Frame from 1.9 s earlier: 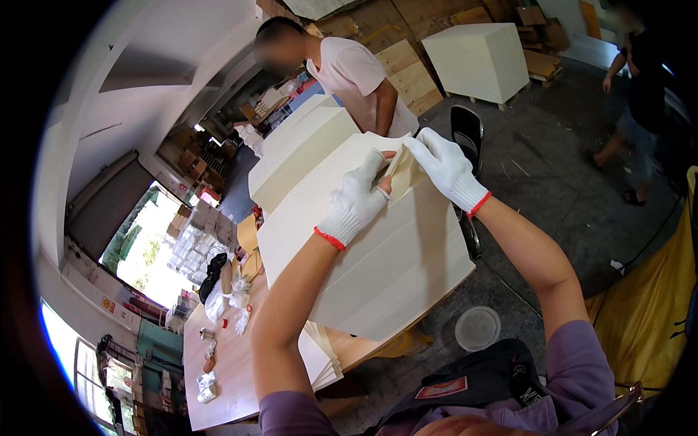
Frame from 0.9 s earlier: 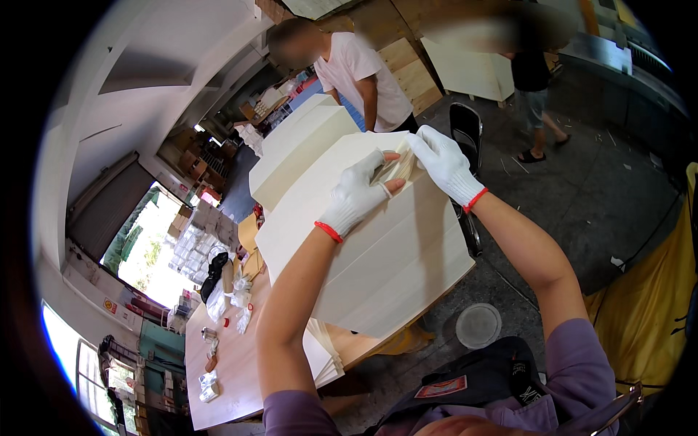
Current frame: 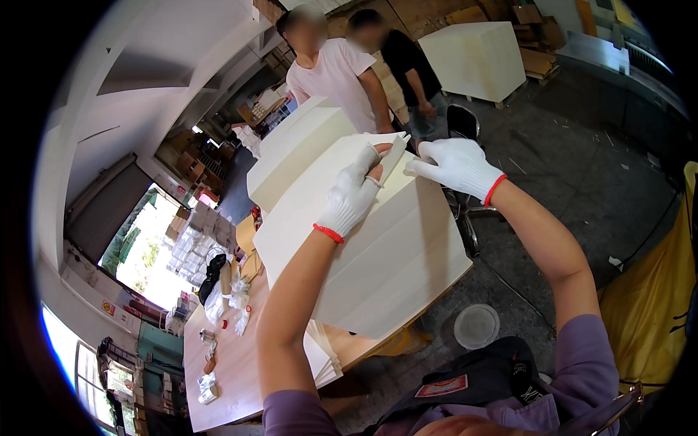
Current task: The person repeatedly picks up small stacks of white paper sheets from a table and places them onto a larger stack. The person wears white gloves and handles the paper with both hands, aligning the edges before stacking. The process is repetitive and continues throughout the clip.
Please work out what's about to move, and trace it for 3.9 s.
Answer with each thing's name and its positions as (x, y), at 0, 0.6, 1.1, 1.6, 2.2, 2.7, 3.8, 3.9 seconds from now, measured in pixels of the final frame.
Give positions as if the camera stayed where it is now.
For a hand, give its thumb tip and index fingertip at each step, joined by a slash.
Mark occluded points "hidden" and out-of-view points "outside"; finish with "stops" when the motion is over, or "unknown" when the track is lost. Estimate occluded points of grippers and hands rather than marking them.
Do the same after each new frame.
left hand: (377, 169)/(386, 149) (392, 180)/(388, 167) (393, 180)/(388, 167) (388, 177)/(391, 166) (384, 175)/(391, 163) (397, 183)/(396, 163) (387, 176)/(388, 160) (387, 176)/(388, 159)
right hand: (411, 167)/(431, 164) (404, 136)/(416, 154) (406, 135)/(417, 152) (406, 135)/(417, 152) (405, 138)/(417, 153) (406, 137)/(417, 153) (405, 156)/(416, 154) (403, 152)/(411, 152)

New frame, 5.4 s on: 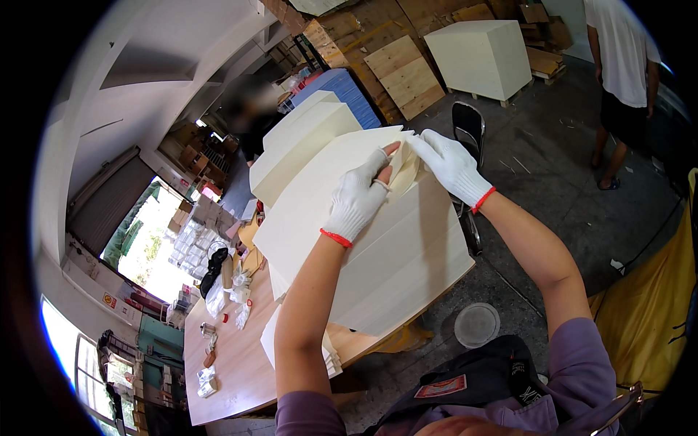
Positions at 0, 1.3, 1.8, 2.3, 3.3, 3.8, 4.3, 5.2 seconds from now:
fanned batch of white paper sheets: (318, 193) (320, 192) (324, 195) (328, 196) (381, 233) (204, 339) (247, 346) (245, 354)
left hand: (390, 171)/(395, 160) (403, 179)/(398, 164) (391, 182)/(394, 153) (361, 276)/(359, 270) (322, 324)/(323, 315) (264, 384)/(259, 374) (307, 375)/(307, 373) (305, 370)/(305, 372)
right hand: (413, 138)/(422, 151) (413, 140)/(426, 153) (419, 121)/(408, 128) (364, 174)/(361, 174) (459, 183)/(445, 183) (276, 361)/(284, 353) (319, 349)/(322, 350) (378, 364)/(380, 367)

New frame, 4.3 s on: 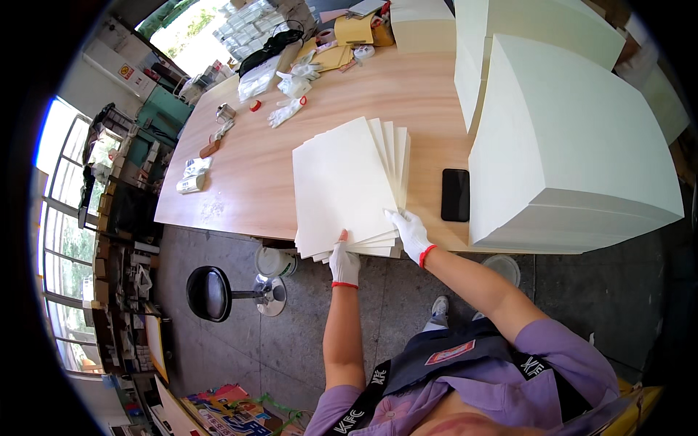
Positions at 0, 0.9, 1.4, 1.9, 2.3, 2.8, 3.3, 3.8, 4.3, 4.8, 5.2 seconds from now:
fanned batch of white paper sheets: (344, 187) (382, 231) (526, 287) stops
fanned batch of white paper sheets: (583, 120) (583, 120) (583, 120) (583, 120) (583, 120) (586, 89) stops
left hand: (343, 232)/(340, 227) (341, 223)/(339, 224) (346, 252)/(344, 247) (656, 202)/(666, 187) (660, 185)/(659, 171) (665, 178)/(669, 169) (663, 191)/(667, 162) (667, 181)/(670, 167) (675, 185)/(676, 168) (670, 193)/(672, 171) (668, 180)/(669, 171)
right hand: (387, 213)/(384, 213) (452, 280)/(445, 279) (519, 286)/(511, 283) (658, 250)/(644, 247) (674, 196)/(670, 216) unknown

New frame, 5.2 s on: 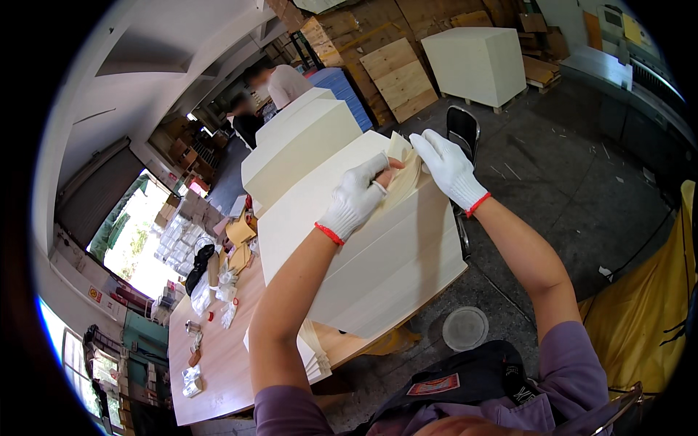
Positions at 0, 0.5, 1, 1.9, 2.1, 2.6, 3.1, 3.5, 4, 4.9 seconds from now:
left hand: (389, 178)/(394, 166) (396, 178)/(397, 156) (396, 166)/(394, 140) (391, 170)/(395, 152) (396, 177)/(399, 164) (400, 180)/(399, 166) (407, 188)/(402, 167) (392, 178)/(402, 165) (390, 178)/(399, 172) (392, 189)/(401, 162)
right hand: (414, 136)/(422, 154) (414, 139)/(427, 155) (415, 142)/(423, 154) (413, 139)/(423, 156) (414, 139)/(425, 157) (414, 139)/(425, 156) (416, 140)/(422, 155) (419, 155)/(444, 163) (414, 143)/(425, 159) (431, 150)/(452, 164)

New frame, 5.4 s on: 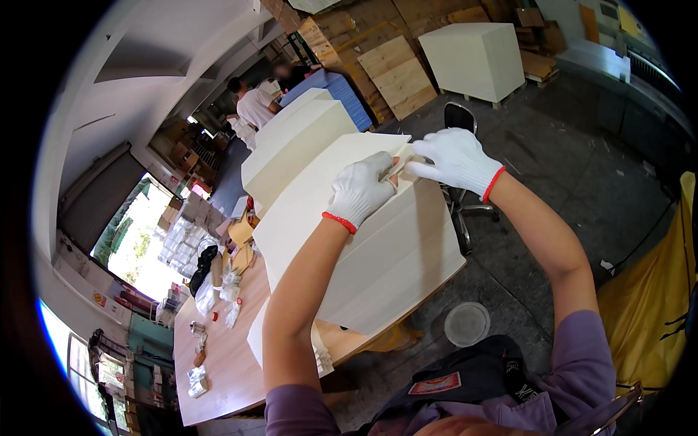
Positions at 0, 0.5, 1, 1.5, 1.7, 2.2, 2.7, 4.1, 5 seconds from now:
right hand: (410, 163)/(424, 156) (411, 139)/(412, 152) stops

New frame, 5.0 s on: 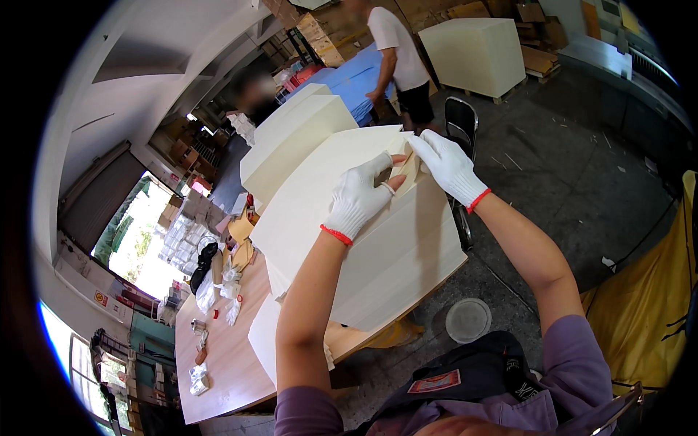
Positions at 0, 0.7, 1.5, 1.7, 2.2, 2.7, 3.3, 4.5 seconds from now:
fanned batch of white paper sheets: (317, 192) (319, 191) (320, 190) (320, 189) (318, 192) (311, 202) (359, 246) (280, 342)
left hand: (398, 180)/(394, 159) (399, 178)/(396, 164) (401, 181)/(399, 163) (401, 180)/(399, 162) (393, 183)/(408, 159) (369, 274)/(371, 266) (295, 300)/(330, 282) (298, 371)/(297, 369)
right hand: (414, 137)/(421, 152) (413, 139)/(421, 152) (412, 140)/(422, 155) (413, 140)/(423, 155) (422, 126)/(430, 134) (350, 181)/(345, 178) (464, 193)/(455, 196) (310, 349)/(318, 349)

